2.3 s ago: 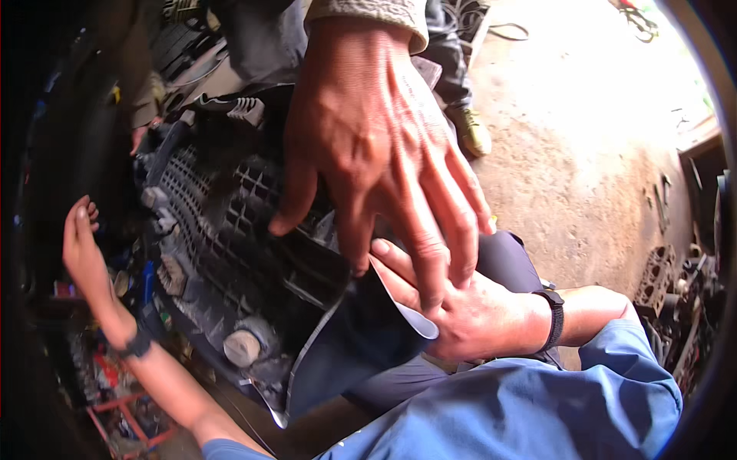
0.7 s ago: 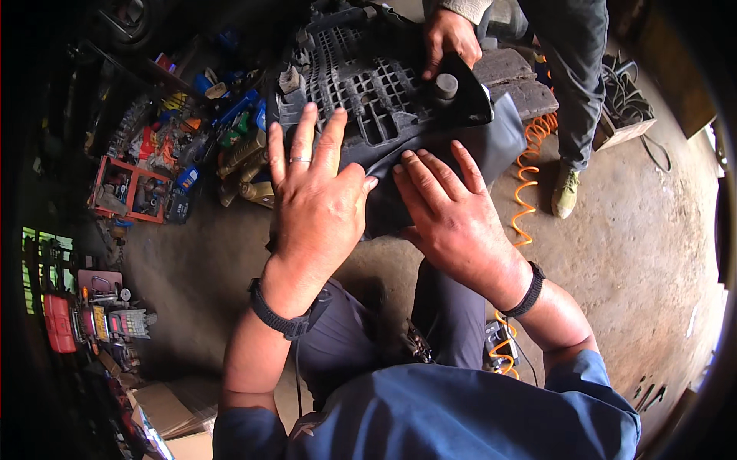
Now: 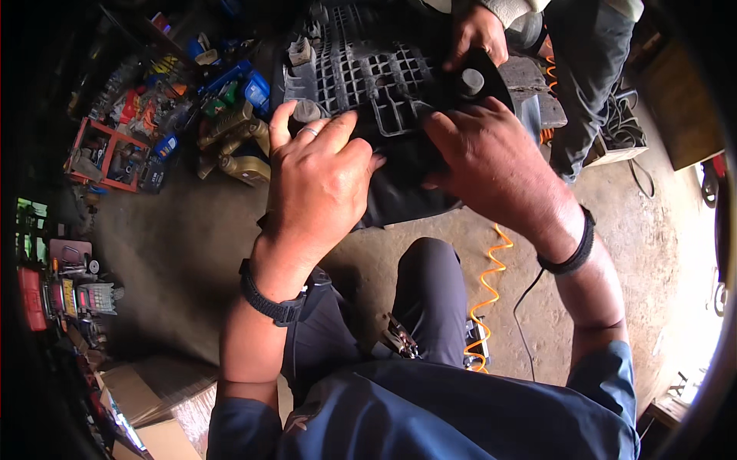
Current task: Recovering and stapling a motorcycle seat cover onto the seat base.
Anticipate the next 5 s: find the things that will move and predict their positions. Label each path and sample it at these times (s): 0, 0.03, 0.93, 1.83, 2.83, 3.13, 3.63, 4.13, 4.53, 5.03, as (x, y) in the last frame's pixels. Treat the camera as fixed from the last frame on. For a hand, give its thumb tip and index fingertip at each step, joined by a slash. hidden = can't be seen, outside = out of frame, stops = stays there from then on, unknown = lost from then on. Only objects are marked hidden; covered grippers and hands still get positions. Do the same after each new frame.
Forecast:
black plastic motorcycle seat base: (374, 83) (374, 82) (373, 77) (380, 75) (390, 102) (386, 104) (389, 99) (379, 99) (380, 100) (385, 95)
black vinyl seat cover with white backing: (403, 184) (403, 183) (402, 178) (397, 183) (408, 248) (413, 251) (416, 235) (403, 249) (415, 243) (417, 241)
left hand: (368, 160)/(355, 160) (368, 160)/(356, 160) (372, 148)/(352, 162) (363, 148)/(349, 145) (355, 237)/(351, 232) (352, 269)/(347, 260) (353, 256)/(387, 226) (346, 273)/(352, 248) (339, 277)/(386, 245) (348, 257)/(365, 242)
right hand: (435, 176)/(444, 150) (437, 175)/(444, 149) (432, 143)/(438, 128) (426, 133)/(433, 124) (475, 228)/(483, 216) (476, 259)/(475, 237) (476, 234)/(475, 218) (469, 266)/(467, 252) (483, 259)/(458, 250) (486, 252)/(475, 240)

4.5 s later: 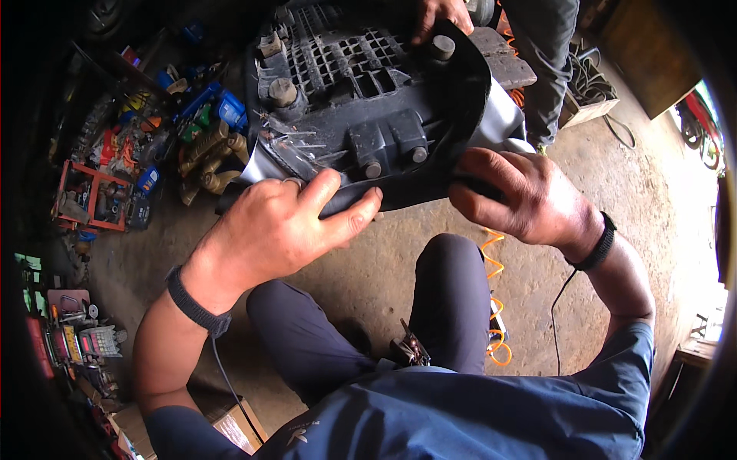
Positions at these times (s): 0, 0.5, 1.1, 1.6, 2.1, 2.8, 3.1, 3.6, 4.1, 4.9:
black plastic motorcycle seat base: (351, 60) (355, 57) (355, 59) (356, 64) (357, 66) (355, 65) (356, 68) stops
black vinyl seat cover with white backing: (409, 192) (410, 192) (410, 190) (409, 216) (413, 226) (409, 220) (410, 213) (404, 213) (405, 214) (398, 209)
left hand: (336, 248)/(379, 197) (342, 224)/(358, 202) (368, 217)/(370, 185) (355, 240)/(367, 227) (361, 249)/(368, 241) (366, 243)/(354, 227) (360, 224)/(348, 219) (365, 240)/(356, 219) (358, 226)/(354, 221) (342, 227)/(343, 216)
right hand: (481, 201)/(454, 189) (482, 195)/(468, 181) (467, 177)/(466, 166) (479, 208)/(453, 200) (475, 220)/(463, 212) (472, 211)/(462, 201) (465, 203)/(458, 185) (453, 187)/(456, 180) (461, 185)/(463, 176) (455, 192)/(461, 177)

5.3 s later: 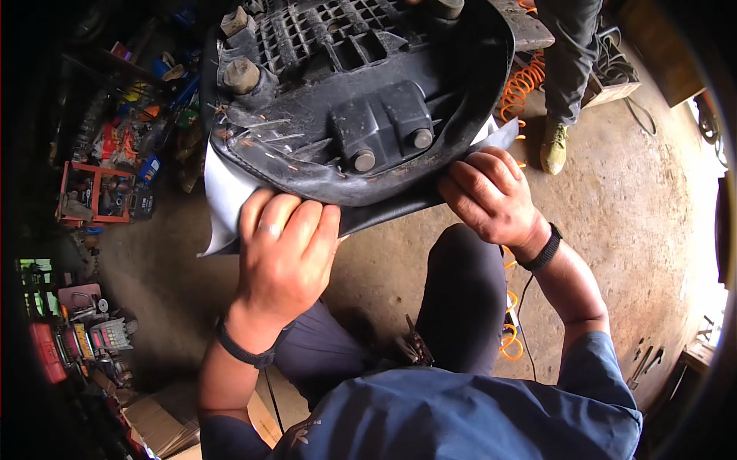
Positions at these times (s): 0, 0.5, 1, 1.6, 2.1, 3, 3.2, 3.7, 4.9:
black vinyl seat cover with white backing: (389, 209) (403, 207) (410, 214) (421, 222) (409, 211) (420, 215) (426, 203) (426, 197) (419, 214)
left hand: (338, 235)/(338, 215) (356, 227)/(363, 211) (357, 242)/(349, 239) (379, 245)/(382, 233) (377, 243)/(373, 231) (376, 250)/(374, 245) (380, 245)/(373, 233) (363, 245)/(369, 220) (370, 253)/(372, 229)
right hand: (458, 200)/(443, 181) (461, 188)/(443, 180) (479, 215)/(476, 197) (468, 227)/(479, 215) (464, 209)/(459, 196) (492, 201)/(477, 183) (502, 176)/(491, 164) (477, 197)/(468, 195) (484, 207)/(477, 199)

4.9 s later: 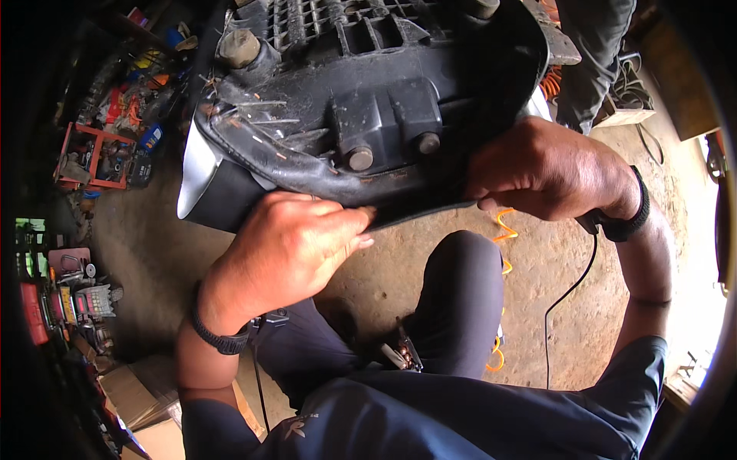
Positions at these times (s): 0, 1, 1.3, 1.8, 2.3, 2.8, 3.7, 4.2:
black plastic motorcycle seat base: (355, 21) (344, 8) (346, 4) (348, 5) (351, 5) (357, 11) (338, 11) (349, 36)
black vinyl seat cover with white backing: (417, 207) (383, 178) (390, 183) (401, 181) (402, 184) (410, 178) (395, 157) (392, 161)
left hand: (361, 243)/(366, 218) (342, 209)/(333, 191) (342, 219)/(332, 209) (351, 218)/(342, 208) (348, 211)/(345, 194) (360, 198)/(336, 212) (343, 187)/(369, 153) (348, 221)/(363, 156)
right hand: (486, 208)/(480, 198) (447, 181)/(432, 152) (468, 195)/(451, 167) (486, 201)/(473, 174) (483, 201)/(473, 174) (478, 193)/(472, 174) (437, 140)/(421, 109) (428, 152)/(432, 134)

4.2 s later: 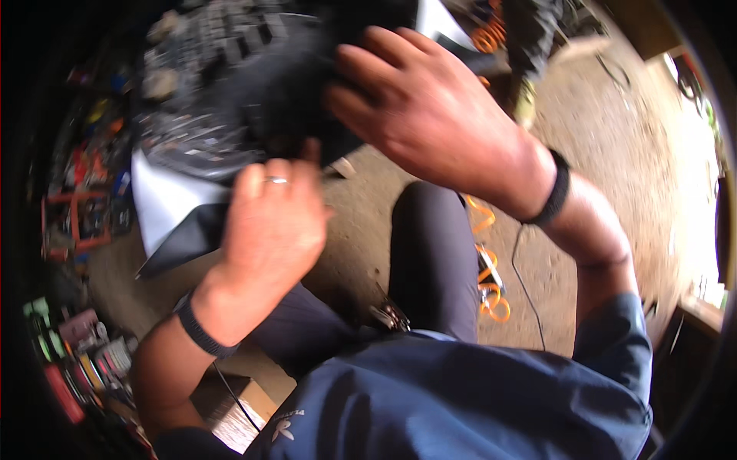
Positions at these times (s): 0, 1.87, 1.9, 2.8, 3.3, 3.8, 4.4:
black plastic motorcycle seat base: (259, 40) (263, 22) (263, 22) (260, 22) (246, 18) (236, 15) (238, 20)
black vinyl seat cover with white backing: (332, 144) (364, 125) (364, 125) (348, 135) (327, 141) (313, 144) (306, 143)
gray and red pneumatic staple gun: (489, 270) (419, 194) (419, 194) (405, 206) (384, 213) (402, 214) (387, 204)
left hand: (310, 211)/(306, 146) (316, 198)/(318, 143) (316, 198)/(319, 143) (262, 203)/(278, 162) (249, 194)/(274, 159) (241, 190)/(260, 152) (254, 213)/(233, 203)
right hand: (359, 126)/(358, 108) (419, 237)/(422, 200) (420, 235)/(423, 201) (398, 258)/(401, 218) (375, 278)/(373, 233) (377, 274)/(385, 241) (357, 260)/(363, 236)

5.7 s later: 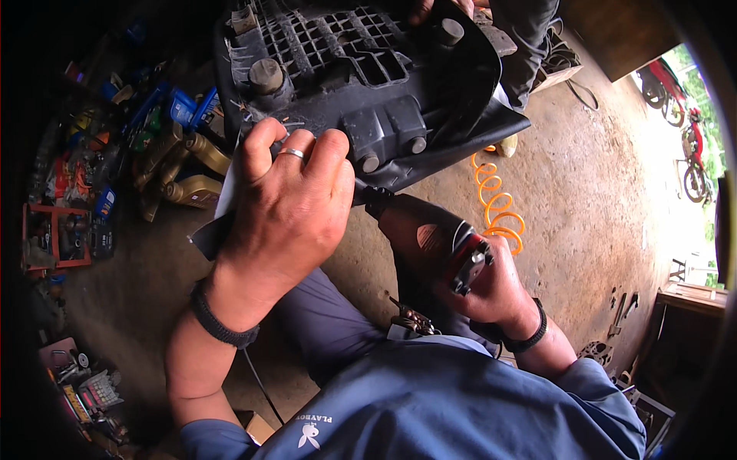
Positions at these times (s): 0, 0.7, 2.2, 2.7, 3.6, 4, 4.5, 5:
black plastic motorcycle seat base: (351, 44) (352, 47) (318, 56) (312, 51) (318, 52) (339, 52) (334, 62) (316, 40)
black vinyl seat cover with white backing: (405, 172) (403, 170) (375, 160) (372, 151) (387, 141) (389, 154) (392, 213) (400, 220)
gray and red pneumatic staple gun: (430, 236) (429, 223) (466, 232) (473, 237) (453, 212) (486, 246) (493, 255) hidden
left hand: (334, 175)/(332, 182) (343, 168)/(340, 170) (431, 124)/(441, 121) (439, 135)/(443, 131) (437, 128)/(437, 127) (448, 147)/(466, 127) (37, 220)/(53, 170) (260, 164)/(249, 144)
right hand: (436, 290)/(431, 245) (432, 269)/(434, 246) (480, 257)/(480, 207) (484, 263)/(483, 214) (472, 245)/(474, 209) (483, 258)/(486, 238) (471, 254)/(472, 230) (452, 162)/(434, 165)

